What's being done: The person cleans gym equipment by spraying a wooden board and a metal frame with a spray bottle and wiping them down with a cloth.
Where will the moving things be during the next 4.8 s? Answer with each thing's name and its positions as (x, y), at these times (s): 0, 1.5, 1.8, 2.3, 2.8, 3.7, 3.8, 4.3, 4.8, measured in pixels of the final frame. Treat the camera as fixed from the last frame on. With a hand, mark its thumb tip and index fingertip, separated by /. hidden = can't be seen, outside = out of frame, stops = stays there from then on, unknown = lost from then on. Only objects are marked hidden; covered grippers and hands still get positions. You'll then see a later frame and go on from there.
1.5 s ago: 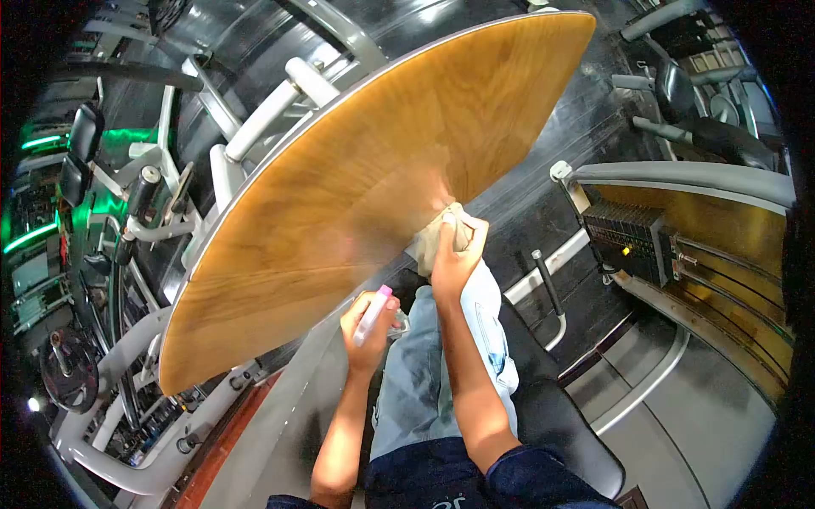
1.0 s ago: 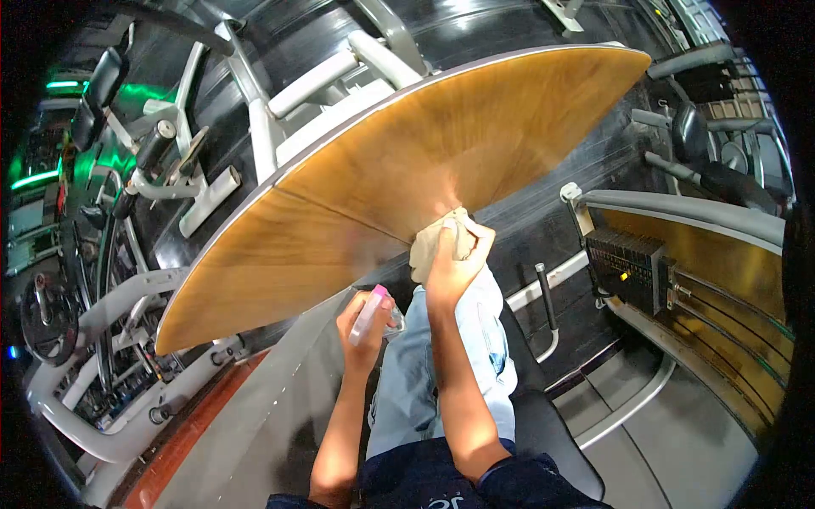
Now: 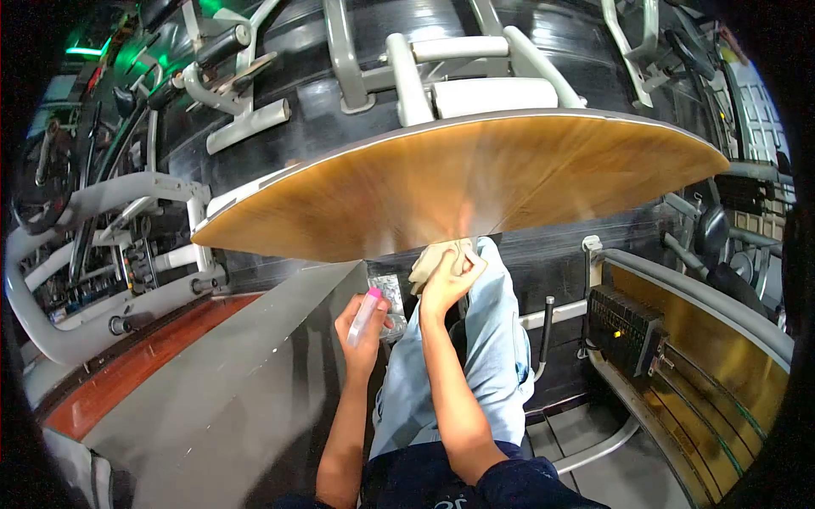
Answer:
clear spray bottle with pink nozzle: (373, 317) (319, 344) (315, 348) (310, 346) (316, 338) (503, 362) (568, 369) (726, 352) (758, 251)
beige cloth: (436, 261) (353, 279) (328, 284) (331, 287) (412, 269) (633, 353) (653, 373) (690, 390) (752, 280)
left hand: (383, 302)/(387, 306) (320, 334)/(329, 332) (317, 336)/(325, 334) (314, 334)/(317, 332) (323, 326)/(325, 325) (547, 351)/(539, 346) (612, 360)/(603, 351) (759, 324)/(752, 310) (768, 235)/(761, 233)
right hand: (449, 246)/(460, 247) (361, 262)/(375, 260) (337, 264)/(352, 261) (341, 264)/(356, 260) (435, 243)/(447, 239) (663, 337)/(651, 289) (682, 362)/(677, 313) (714, 383)/(713, 346) (762, 267)/(755, 240)

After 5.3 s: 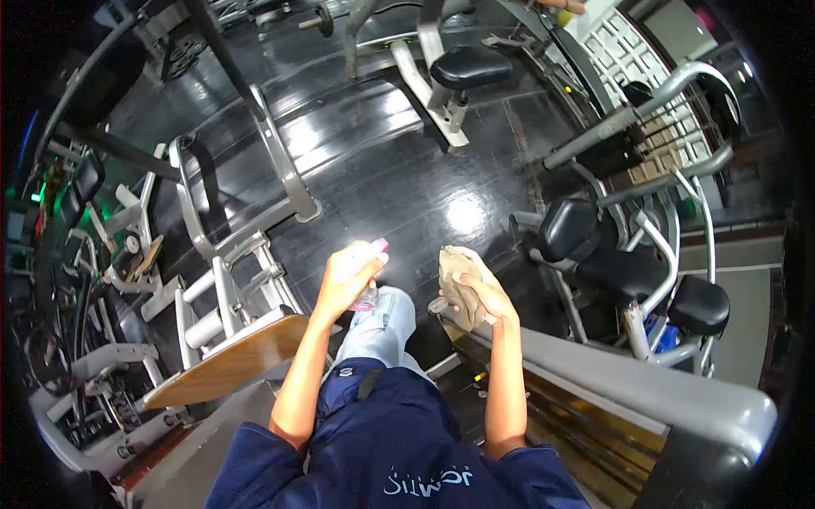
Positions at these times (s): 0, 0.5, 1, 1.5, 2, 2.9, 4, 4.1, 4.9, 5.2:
clear spray bottle with pink nozzle: (365, 286) (303, 217) (247, 248) (283, 251) (279, 281) (294, 293) (296, 285) (295, 285) (308, 269) (305, 269)
beige cloth: (458, 288) (381, 167) (270, 167) (241, 185) (231, 243) (216, 330) (248, 318) (255, 316) (282, 292) (228, 336)
left hand: (382, 259)/(383, 261) (310, 194)/(311, 201) (229, 234)/(241, 238) (251, 282)/(257, 281) (252, 304)/(266, 303) (274, 307)/(278, 309) (296, 328)/(311, 337) (295, 328)/(311, 337) (312, 313)/(318, 321) (305, 312)/(311, 315)
right hand: (456, 278)/(451, 251) (371, 160)/(359, 143) (256, 166)/(248, 169) (232, 192)/(225, 205) (225, 250)/(219, 265) (220, 335)/(219, 346) (251, 323)/(249, 336) (258, 318)/(256, 331) (286, 289)/(285, 303) (219, 351)/(213, 352)

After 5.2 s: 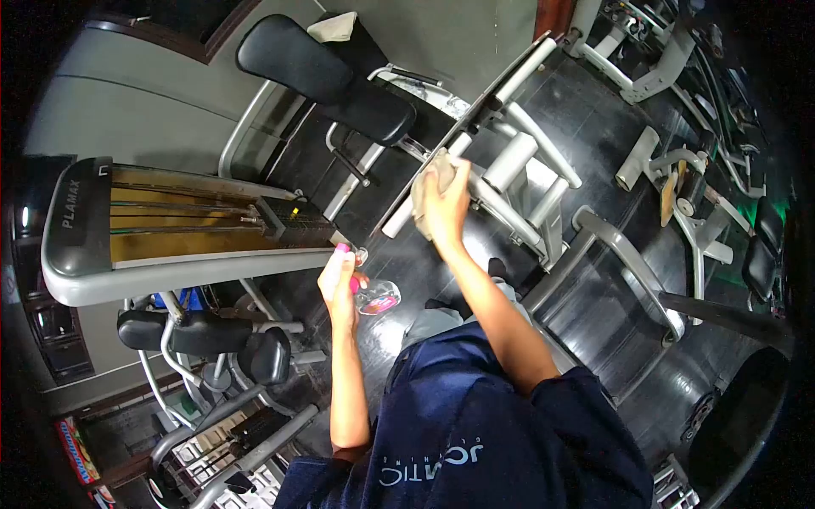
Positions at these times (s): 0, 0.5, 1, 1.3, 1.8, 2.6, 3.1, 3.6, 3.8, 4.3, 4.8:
clear spray bottle with pink nozzle: (369, 290) (361, 262) (415, 231) (443, 205) (458, 184) (485, 146) (516, 119) (524, 114) (528, 115) (526, 145) (546, 105)
beige cloth: (430, 188) (432, 196) (441, 182) (479, 134) (491, 119) (501, 112) (540, 70) (542, 65) (547, 58) (566, 38) (575, 86)
left hand: (349, 255)/(354, 250) (331, 225)/(336, 221) (395, 186)/(399, 185) (428, 156)/(427, 150) (453, 142)/(453, 143) (484, 104)/(486, 110) (509, 78)/(508, 89) (514, 80)/(515, 84) (520, 83)/(520, 87) (527, 98)/(521, 105) (551, 63)/(546, 71)
right hand: (432, 168)/(447, 160) (437, 164)/(448, 162) (449, 149)/(456, 149) (483, 108)/(488, 113) (498, 94)/(504, 95) (504, 93)/(510, 96) (546, 43)/(544, 52) (547, 43)/(545, 48) (551, 36)/(550, 42) (564, 30)/(568, 30) (573, 78)/(578, 72)

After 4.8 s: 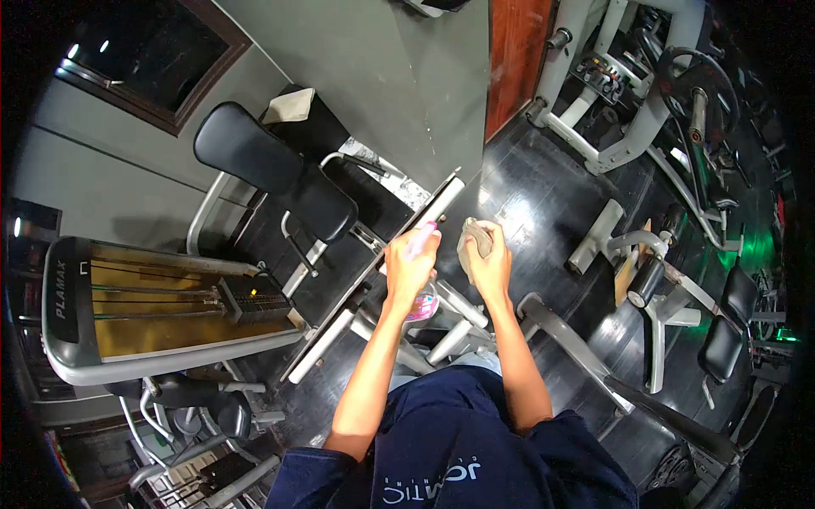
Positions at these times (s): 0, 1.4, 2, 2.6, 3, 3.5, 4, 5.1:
clear spray bottle with pink nozzle: (422, 286) (363, 333) (365, 334) (365, 336) (372, 339) (394, 329) (416, 303) (433, 267)
beige cloth: (472, 244) (395, 270) (389, 289) (391, 296) (424, 258) (415, 270) (454, 218) (477, 191)
left hand: (436, 234)/(435, 237) (353, 289)/(353, 286) (350, 287)/(351, 277) (350, 291)/(350, 279) (360, 303)/(361, 295) (389, 287)/(392, 284) (424, 256)/(425, 258) (439, 239)/(438, 243)
right hand: (471, 236)/(481, 224) (399, 271)/(395, 258) (389, 295)/(386, 282) (399, 273)/(405, 271) (433, 231)/(434, 230) (416, 246)/(419, 242) (461, 194)/(463, 198) (471, 186)/(462, 177)

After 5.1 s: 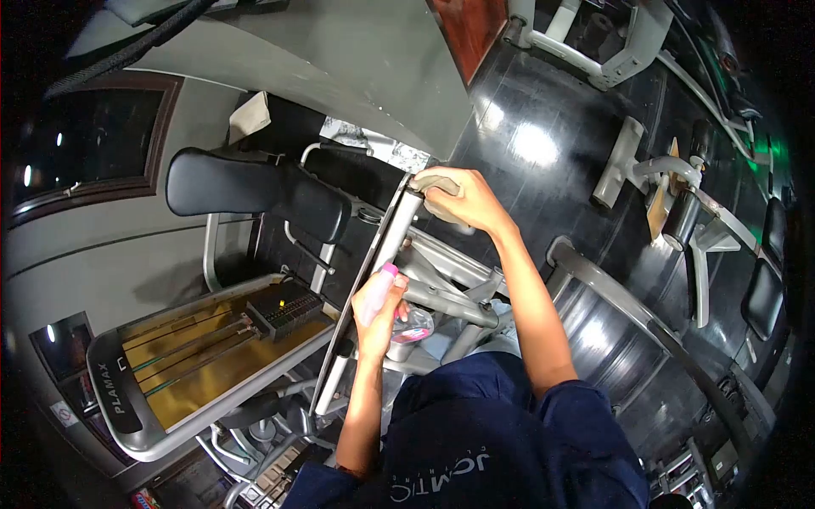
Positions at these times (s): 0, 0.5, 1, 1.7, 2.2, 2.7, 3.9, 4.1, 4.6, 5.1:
clear spray bottle with pink nozzle: (402, 314) (392, 353) (369, 412) (356, 424) (356, 432) (344, 448) (338, 470) (338, 470) (335, 465) (333, 457)
beige cloth: (441, 197) (451, 235) (404, 334) (365, 341) (342, 377) (333, 397) (338, 421) (341, 411) (348, 418) (341, 411)
left hand: (402, 280)/(405, 281) (387, 317)/(391, 317) (352, 385)/(360, 385) (335, 399)/(341, 395) (332, 412)/(337, 405) (318, 431)/(324, 423) (317, 456)/(321, 450) (318, 456)/(321, 450) (318, 449)/(323, 443) (316, 441)/(324, 437)
right hand: (430, 194)/(418, 183) (437, 221)/(434, 209) (393, 326)/(390, 312) (353, 341)/(354, 329) (344, 380)/(333, 367) (330, 397)/(321, 387) (322, 410)/(319, 405) (327, 398)/(325, 395) (338, 407)/(337, 399) (336, 399)/(335, 391)

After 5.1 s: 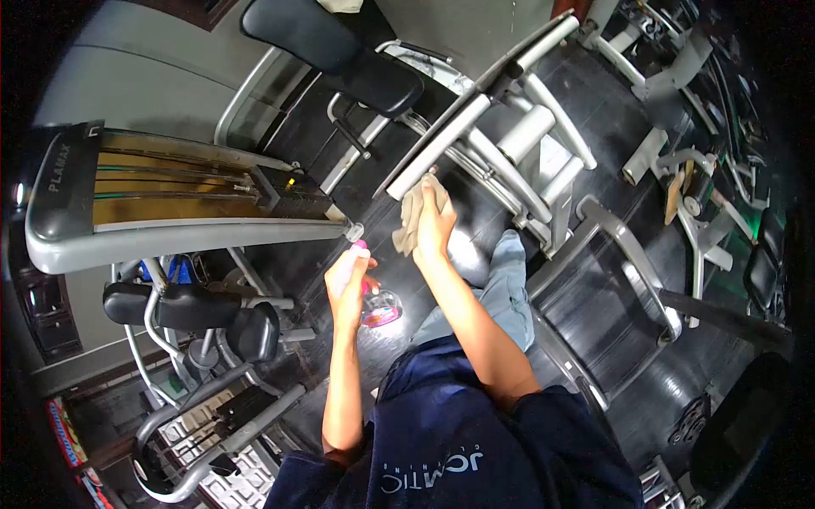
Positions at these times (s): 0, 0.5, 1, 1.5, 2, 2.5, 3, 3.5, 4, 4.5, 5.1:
clear spray bottle with pink nozzle: (374, 298) (391, 281) (420, 243) (441, 213) (442, 228) (494, 165) (503, 125) (474, 131) stops
beige cloth: (414, 216) (451, 196) (459, 167) (475, 152) (489, 168) (545, 171) (538, 130) (485, 128) (475, 145) (472, 127) (453, 146)
left hand: (362, 251)/(369, 257) (379, 235)/(387, 244) (418, 203)/(420, 204) (442, 179)/(443, 183) (448, 188)/(449, 195) (504, 136)/(495, 151) (505, 101)/(499, 120) (485, 115)/(482, 131) (484, 121)/(479, 135) (489, 121)/(483, 135) (489, 120)/(486, 132)
right hand: (424, 182)/(417, 182) (459, 168)/(454, 167) (465, 135)/(465, 140) (479, 124)/(473, 132) (488, 146)/(488, 140) (557, 149)/(550, 143) (538, 110)/(531, 104) (484, 99)/(482, 98) (470, 113)/(467, 112) (479, 109)/(475, 107) (462, 124)/(458, 122)

